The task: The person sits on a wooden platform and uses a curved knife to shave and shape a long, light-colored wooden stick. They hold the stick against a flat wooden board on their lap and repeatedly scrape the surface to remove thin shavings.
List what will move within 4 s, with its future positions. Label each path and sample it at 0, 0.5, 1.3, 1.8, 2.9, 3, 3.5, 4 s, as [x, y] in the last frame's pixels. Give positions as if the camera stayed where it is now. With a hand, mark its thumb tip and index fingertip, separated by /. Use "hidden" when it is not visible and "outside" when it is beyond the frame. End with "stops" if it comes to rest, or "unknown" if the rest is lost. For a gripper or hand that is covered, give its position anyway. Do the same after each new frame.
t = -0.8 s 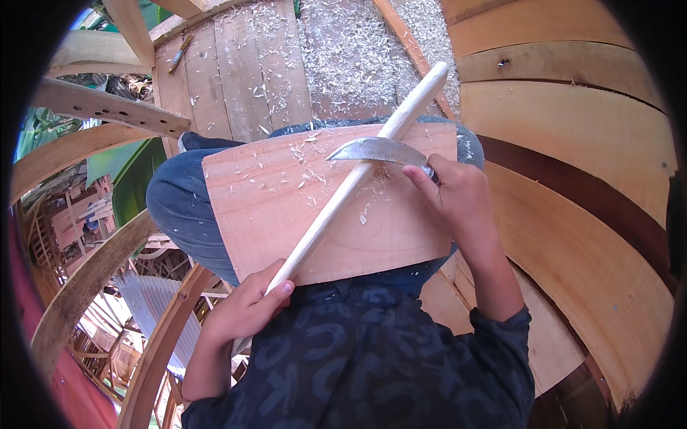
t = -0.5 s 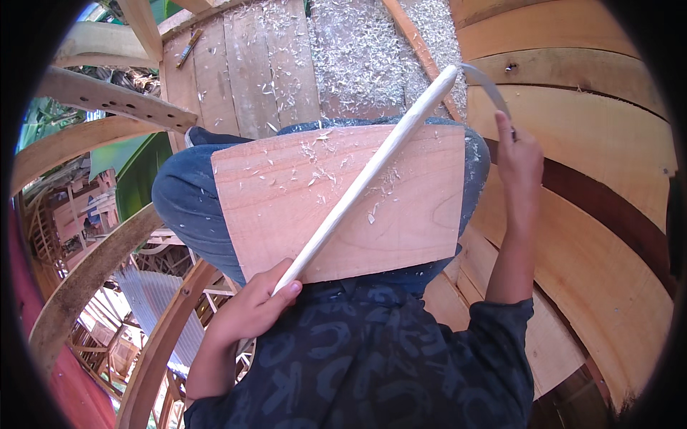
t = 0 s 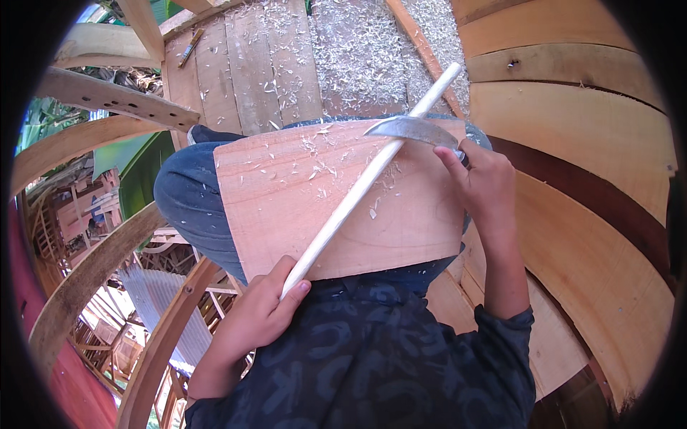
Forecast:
curved metal knife: [421, 130] [404, 157] [386, 160] [393, 163] [422, 152] [387, 170] [409, 157] [495, 133]
right hand: [450, 136]/[473, 158] [419, 176]/[448, 186] [413, 174]/[443, 182] [412, 181]/[442, 190] [442, 169]/[464, 186] [418, 180]/[445, 189] [420, 180]/[450, 192] [483, 152]/[489, 180]

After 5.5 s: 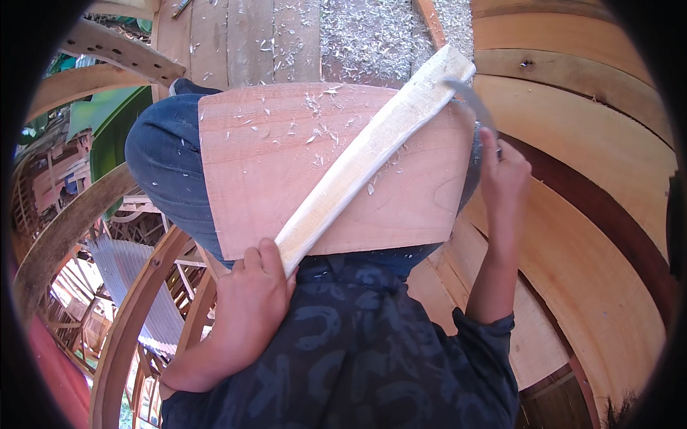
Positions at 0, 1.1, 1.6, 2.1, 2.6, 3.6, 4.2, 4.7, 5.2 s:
long pale wooden stick: [363, 158] [363, 153] [363, 156] [359, 154] [351, 153] [352, 156] [349, 152] [344, 148] [339, 138]
curved metal knife: [480, 108] [496, 115] [464, 105] [426, 124] [413, 124] [516, 102] [470, 90] [411, 106] [481, 110]
left hand: [290, 275]/[264, 250] [288, 273]/[265, 256] [291, 271]/[267, 257] [288, 272]/[262, 255] [284, 271]/[258, 252] [275, 274]/[254, 254] [276, 271]/[259, 248] [269, 272]/[258, 252] [264, 269]/[257, 255]
right hand: [471, 138]/[487, 164] [489, 136]/[501, 165] [472, 131]/[488, 159] [447, 140]/[472, 164] [423, 146]/[452, 167] [496, 116]/[496, 148] [473, 116]/[483, 146] [420, 129]/[453, 151] [487, 127]/[484, 152]

